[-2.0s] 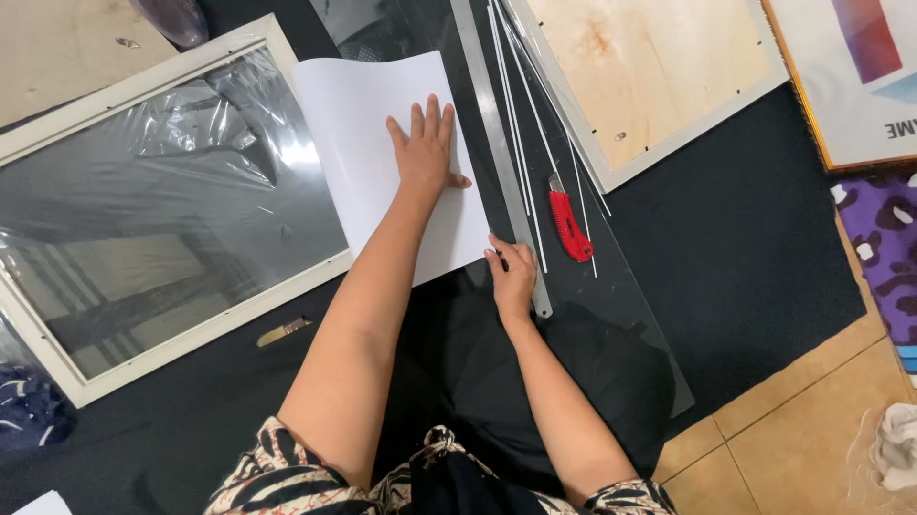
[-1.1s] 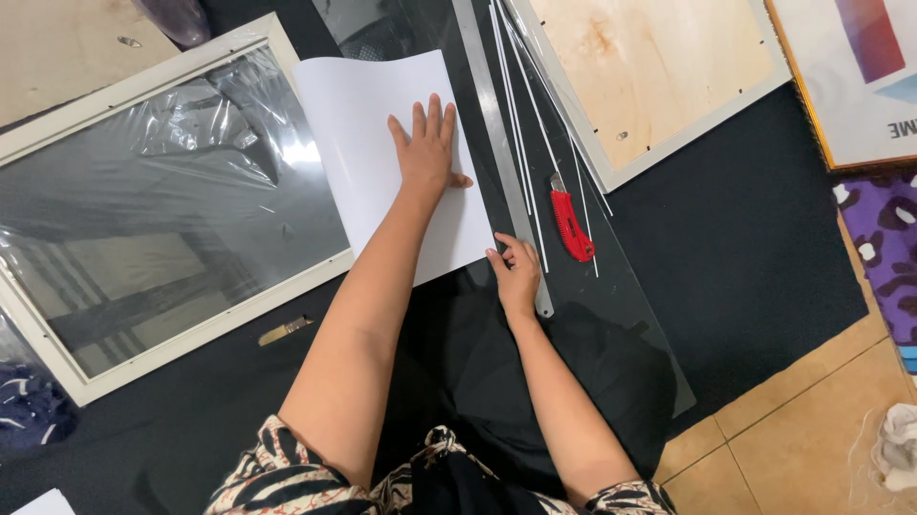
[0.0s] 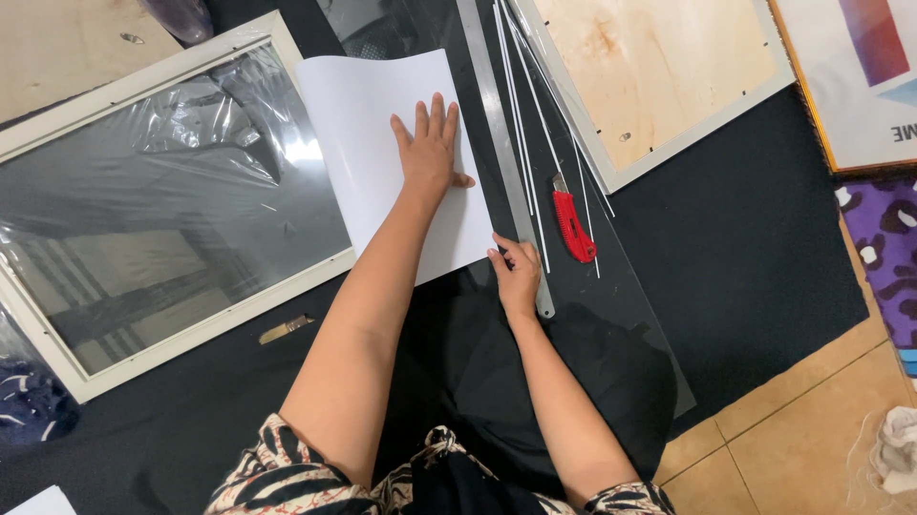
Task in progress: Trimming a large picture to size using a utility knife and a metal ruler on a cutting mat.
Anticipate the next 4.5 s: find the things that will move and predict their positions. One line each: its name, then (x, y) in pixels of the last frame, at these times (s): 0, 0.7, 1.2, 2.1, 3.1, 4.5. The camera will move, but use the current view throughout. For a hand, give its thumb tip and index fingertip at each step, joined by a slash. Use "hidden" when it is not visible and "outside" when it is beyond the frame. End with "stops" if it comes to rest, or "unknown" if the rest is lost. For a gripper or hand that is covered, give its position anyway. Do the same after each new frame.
long metal ruler: (500, 130) (500, 129) (500, 131) (500, 129) (509, 128) (460, 139)
left hand: (473, 185)/(453, 105) (471, 184)/(447, 106) (470, 182)/(447, 106) (470, 183)/(446, 108) (470, 185)/(446, 115) (453, 170)/(447, 106)
right hand: (491, 251)/(495, 234) (517, 244)/(537, 228) (486, 215)/(491, 214) (520, 246)/(540, 237) (538, 221)/(542, 223) (485, 280)/(489, 254)

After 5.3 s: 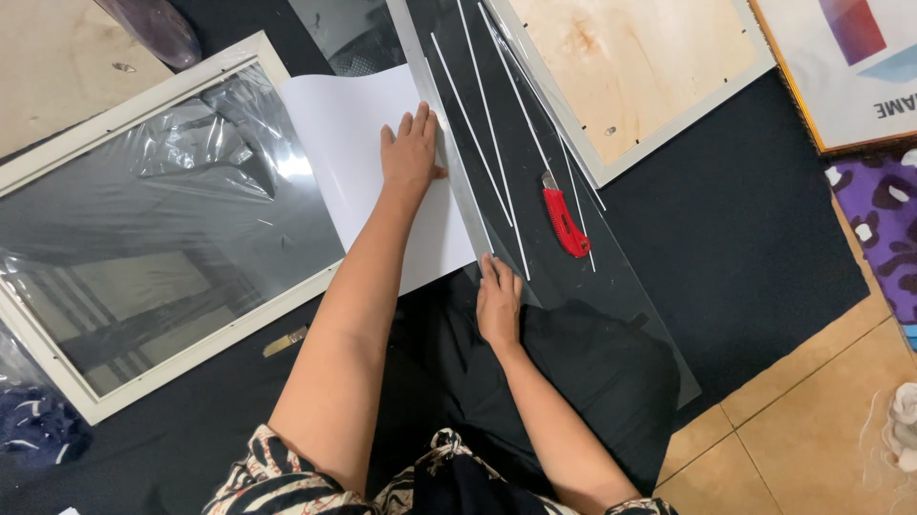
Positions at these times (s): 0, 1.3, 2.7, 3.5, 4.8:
red utility knife: (563, 219) (563, 219) (563, 219) (437, 58) (442, 100)
right hand: (482, 280)/(485, 253) (486, 280)/(490, 256) (518, 246)/(528, 230) (444, 80)/(448, 53) (454, 124)/(455, 95)

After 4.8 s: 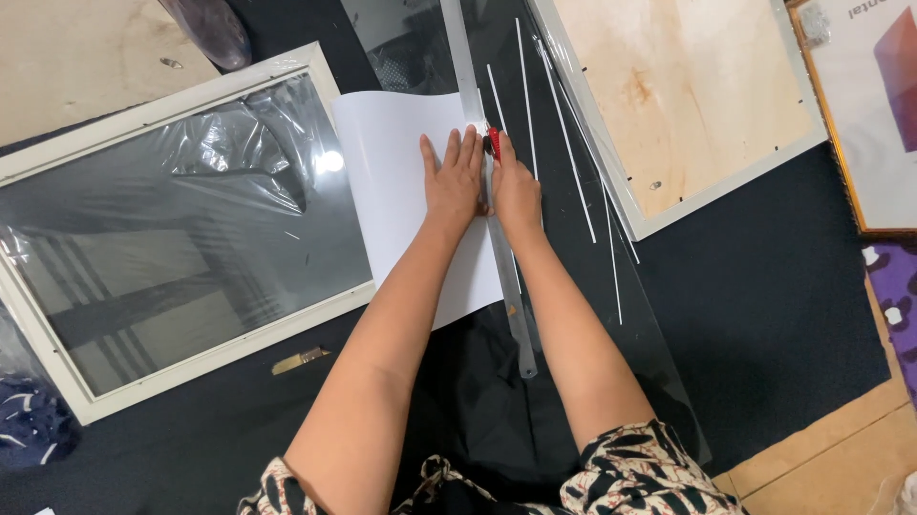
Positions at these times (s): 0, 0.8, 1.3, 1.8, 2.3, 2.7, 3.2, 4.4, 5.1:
red utility knife: (494, 145) (503, 200) (513, 243) (497, 121) (482, 106) (490, 146) (509, 229) (491, 137) (509, 233)
left hand: (490, 211)/(479, 139) (488, 210)/(480, 141) (487, 210)/(479, 140) (478, 188)/(478, 139) (469, 176)/(478, 136) (469, 174)/(477, 138) (479, 203)/(478, 139) (467, 174)/(478, 139) (488, 209)/(485, 149)
right hand: (496, 163)/(501, 134) (506, 220)/(509, 190) (514, 263)/(519, 233) (496, 138)/(504, 108) (482, 125)/(489, 97) (493, 165)/(499, 135) (511, 252)/(515, 221) (493, 156)/(498, 123) (511, 257)/(515, 224)

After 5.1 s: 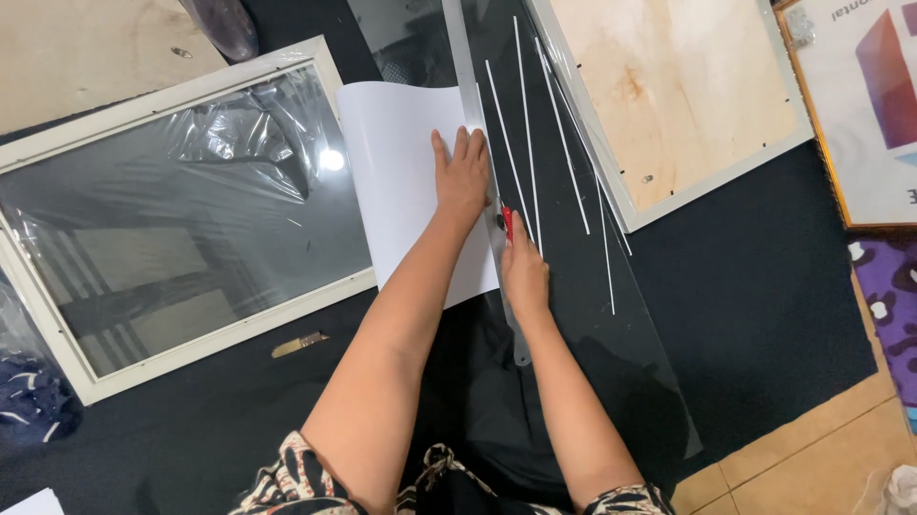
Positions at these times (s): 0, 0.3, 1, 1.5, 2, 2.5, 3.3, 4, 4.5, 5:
red utility knife: (507, 223) (506, 223) (509, 237) (515, 267) (523, 300) (533, 286) (513, 243) (531, 317) (515, 243) (513, 240)
left hand: (488, 201)/(485, 142) (482, 202)/(485, 183) (495, 242)/(489, 181) stops
right hand: (509, 247)/(514, 215) (509, 246)/(514, 215) (511, 259)/(515, 227) (517, 291)/(522, 258) (524, 321)/(528, 291) (528, 304)/(538, 271) (513, 263)/(516, 229) (531, 336)/(535, 304) (512, 258)/(519, 226) (512, 260)/(517, 227)

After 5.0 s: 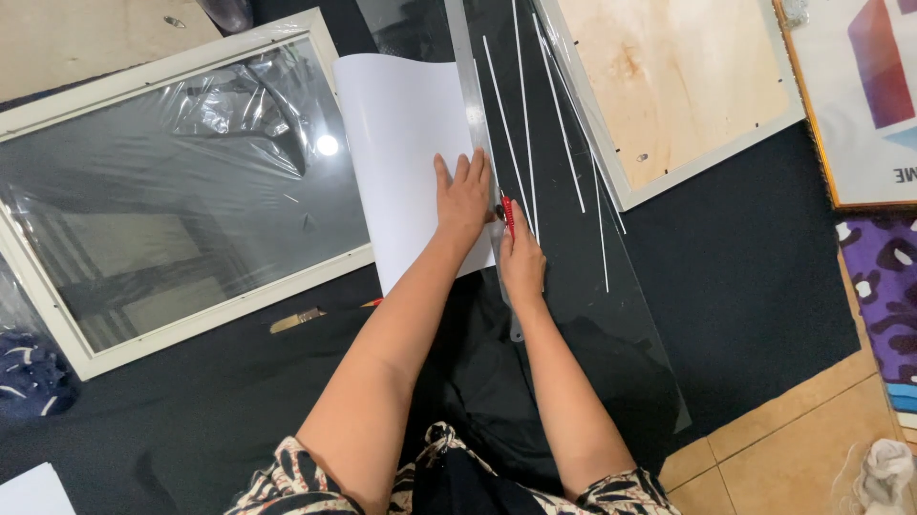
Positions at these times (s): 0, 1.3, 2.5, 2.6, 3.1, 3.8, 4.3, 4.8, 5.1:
red utility knife: (509, 216) (508, 210) (506, 207) (506, 205) (517, 266) (514, 227) (508, 219) (511, 241) (520, 291)
right hand: (507, 236)/(512, 203) (504, 223)/(512, 192) (504, 222)/(509, 190) (506, 221)/(510, 188) (518, 287)/(521, 256) (509, 240)/(517, 209) (506, 232)/(512, 201) (511, 261)/(515, 229) (520, 308)/(524, 279)

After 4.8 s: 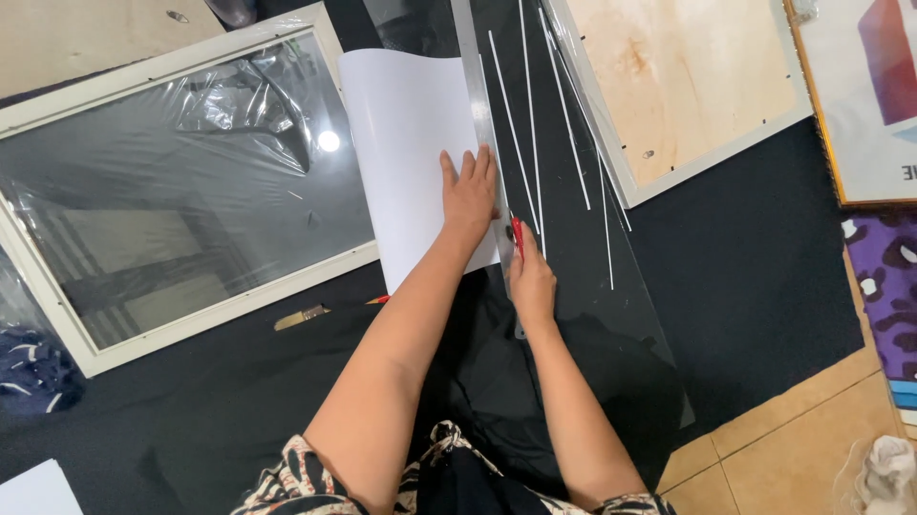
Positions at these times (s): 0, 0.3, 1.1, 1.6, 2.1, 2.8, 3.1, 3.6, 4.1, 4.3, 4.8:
red utility knife: (517, 237) (525, 287) (523, 193) (521, 190) (507, 102) (490, 83) (491, 93) (500, 134) (522, 122) (496, 80) (489, 83)
left hand: (495, 212)/(493, 156) (496, 215)/(492, 156) (485, 193)/(493, 157) (489, 179)/(483, 106) (487, 163)/(483, 104) (478, 139)/(482, 100) (475, 134)/(482, 101) (481, 143)/(483, 103) (489, 178)/(483, 106) (484, 150)/(486, 103) (477, 145)/(482, 102)
right hand: (517, 258)/(521, 226) (525, 305)/(529, 275) (503, 222)/(529, 185) (501, 220)/(529, 186) (498, 118)/(509, 94) (490, 101)/(493, 75) (492, 111)/(496, 85) (503, 154)/(505, 128) (520, 141)/(529, 116) (494, 98)/(501, 67) (489, 104)/(494, 76)

